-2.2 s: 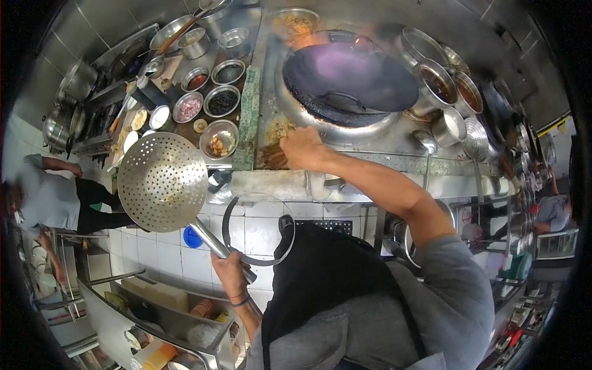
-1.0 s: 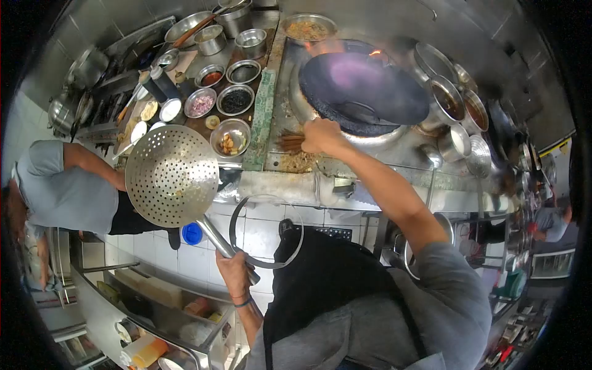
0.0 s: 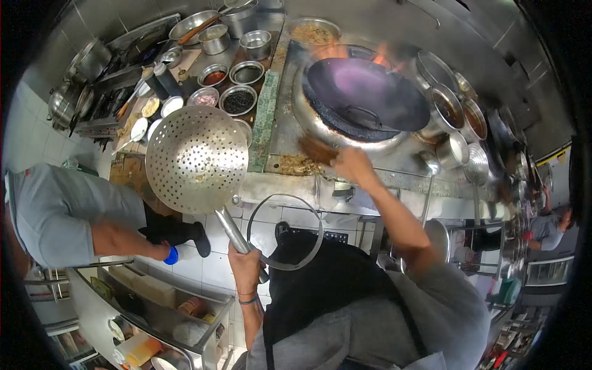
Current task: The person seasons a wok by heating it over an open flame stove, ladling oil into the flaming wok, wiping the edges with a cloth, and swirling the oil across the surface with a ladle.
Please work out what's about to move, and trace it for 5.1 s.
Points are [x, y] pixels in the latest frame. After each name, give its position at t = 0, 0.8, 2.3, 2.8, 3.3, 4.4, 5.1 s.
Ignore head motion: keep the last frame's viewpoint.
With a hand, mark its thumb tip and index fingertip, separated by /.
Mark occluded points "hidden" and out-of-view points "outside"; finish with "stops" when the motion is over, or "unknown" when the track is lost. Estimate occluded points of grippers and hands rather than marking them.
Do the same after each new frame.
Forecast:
large perforated steel skimmer: [197, 161] [209, 153] [201, 150] [197, 158] [191, 159] [182, 165] [178, 164]
metal ring stand: [285, 232] [289, 232] [283, 225] [277, 228] [272, 224] [268, 224] [258, 221]
bamboo wok brush: [320, 151] [407, 172] [415, 175] stops
long-handled steel ladle: [428, 164] [428, 164] [327, 150] [309, 163] [293, 164] [301, 147] [312, 11]
left hand: [256, 250]/[248, 243] [259, 249]/[251, 241] [254, 242]/[247, 236] [249, 245]/[242, 238] [244, 241]/[237, 235] [242, 243]/[234, 238] [234, 240]/[227, 235]
right hand: [333, 162]/[336, 156] [423, 191]/[425, 178] [382, 223]/[383, 213] [375, 208]/[375, 207] [363, 204]/[361, 197] [368, 190]/[359, 197] [373, 51]/[361, 58]

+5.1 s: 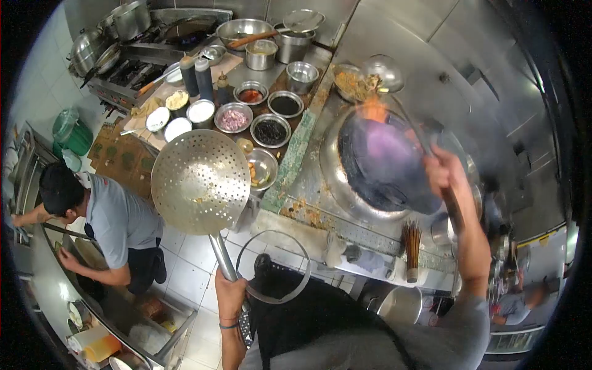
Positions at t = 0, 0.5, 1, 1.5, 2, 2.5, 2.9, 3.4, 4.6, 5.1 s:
large perforated steel skimmer: [201, 183] [200, 177] [192, 167] [221, 164] [205, 182] [192, 185] [192, 176] [206, 166] [265, 233] [291, 218]
metal ring stand: [273, 266] [268, 263] [263, 254] [281, 261] [277, 266] [269, 265] [268, 258] [276, 256] [336, 275] [344, 275]
long-handled steel ladle: [382, 75] [392, 29] [334, 175] [326, 216] [314, 203] [317, 203] [351, 124] [390, 38] [470, 137] [473, 163]
left hand: [244, 280]/[237, 273] [235, 275]/[229, 266] [232, 267]/[225, 258] [249, 272]/[243, 262] [250, 281]/[242, 274] [241, 281]/[233, 273] [238, 274]/[231, 266] [241, 270]/[234, 260] [325, 310]/[310, 302] [334, 304]/[323, 298]
right hand: [432, 146]/[421, 148] [412, 91]/[417, 88] [395, 264]/[392, 248] [390, 272]/[388, 256] [369, 263]/[364, 253] [375, 260]/[365, 258] [420, 223]/[404, 216] [418, 97]/[419, 92] [465, 154]/[464, 157] [476, 177]/[478, 178]

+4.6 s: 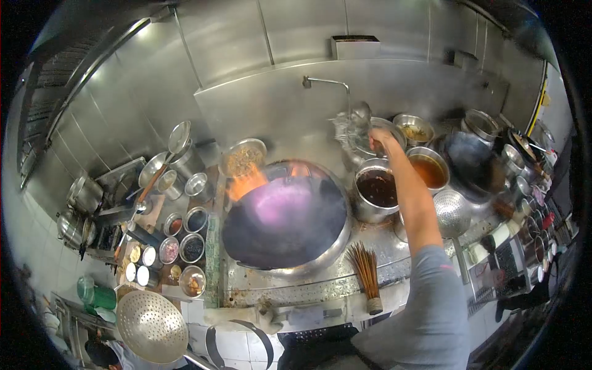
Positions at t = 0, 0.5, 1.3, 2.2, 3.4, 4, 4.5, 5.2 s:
large perforated steel skimmer: [153, 327] [164, 317] [162, 306] [166, 295] hidden hidden [162, 285] [146, 296]
metal ring stand: [240, 345] [251, 343] [243, 341] [234, 349] hidden hidden [229, 332] [207, 347]
long-handled steel ladle: [360, 115] [376, 140] [433, 137] [413, 265] hidden hidden [446, 213] [341, 298]
left hand: outside/[221, 366] [241, 367]/[235, 363] [226, 361]/[219, 354] [211, 359]/[206, 350] unknown
right hand: [369, 136]/[369, 140] [393, 149]/[395, 149] [461, 158]/[457, 159] [419, 338]/[425, 324] unknown

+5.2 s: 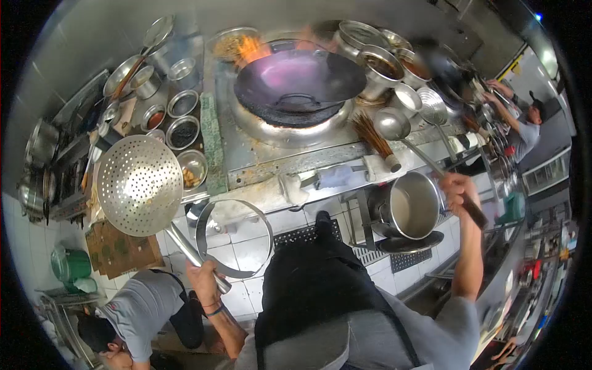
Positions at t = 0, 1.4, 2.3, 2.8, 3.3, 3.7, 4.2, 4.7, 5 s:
large perforated steel skimmer: [141, 187] [138, 208] [166, 120] [202, 115] [233, 161] [246, 157] stops
metal ring stand: [234, 239] [233, 247] [232, 173] [247, 158] hidden hidden hidden hidden hidden
long-handled steel ladle: [391, 124] [248, 137] [282, 142] [330, 135] [393, 109] [385, 114] [389, 117] stops
left hand: [210, 261]/[201, 253] [213, 272]/[204, 266] [214, 192]/[206, 191] [225, 172]/[217, 174] [259, 230]/[248, 231] [259, 217]/[251, 223] [257, 219]/[242, 215] [307, 211]/[299, 212] [308, 162]/[300, 168]
right hand: [450, 173]/[439, 174] [308, 204]/[304, 183] [347, 218]/[346, 199] [379, 228]/[380, 207] [409, 198]/[415, 182] [402, 179]/[404, 166] [395, 187]/[402, 171] stops

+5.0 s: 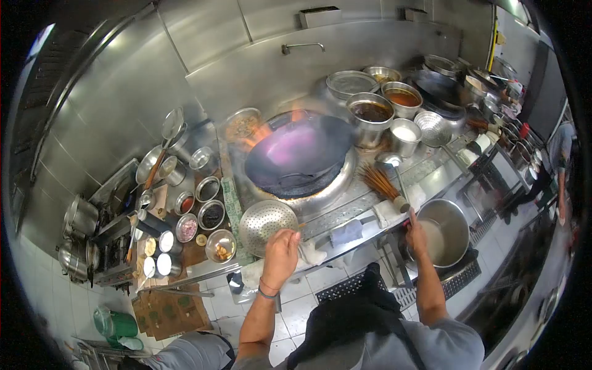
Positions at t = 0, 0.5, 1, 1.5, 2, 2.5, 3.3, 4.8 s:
large black wok: [299, 151] [299, 151] [299, 151] [302, 150] [300, 151] [306, 151] [319, 144] [298, 157]
left hand: [299, 234]/[296, 239] [329, 307]/[324, 305] [298, 197]/[290, 189] [294, 183]/[290, 179] [350, 147]/[348, 149] [351, 130]/[347, 131] [415, 209]/[418, 200] [320, 310]/[319, 317]
right hand: [410, 227]/[413, 209] [408, 227]/[413, 208] [410, 235]/[416, 210] [411, 233]/[418, 207] [411, 228]/[416, 208] [412, 229]/[417, 207] [412, 227]/[416, 207] [352, 143]/[347, 141]

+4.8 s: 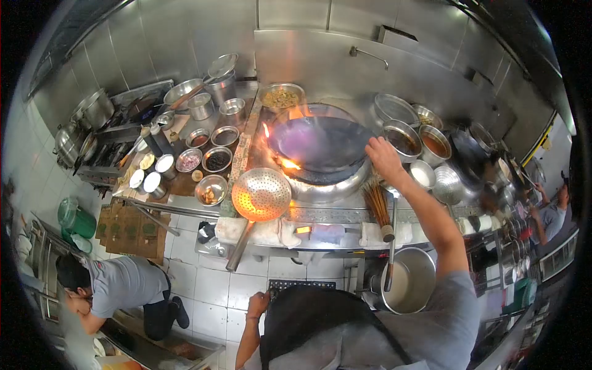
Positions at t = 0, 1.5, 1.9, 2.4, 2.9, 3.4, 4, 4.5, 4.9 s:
left hand: [268, 292]/[265, 298] [270, 290]/[268, 293] [271, 289]/[265, 294] [269, 290]/[265, 294] [276, 290]/[271, 296] [288, 289]/[281, 293] [275, 313]/[269, 311] [297, 362]/[289, 355] [260, 341]/[252, 334]
right hand: [373, 155]/[370, 151] [364, 166]/[356, 154] [368, 162]/[361, 149] [368, 163]/[363, 151] [377, 177]/[374, 162] [345, 290]/[346, 289] [351, 310]/[353, 311] [353, 304]/[353, 307] [349, 313]/[350, 312]

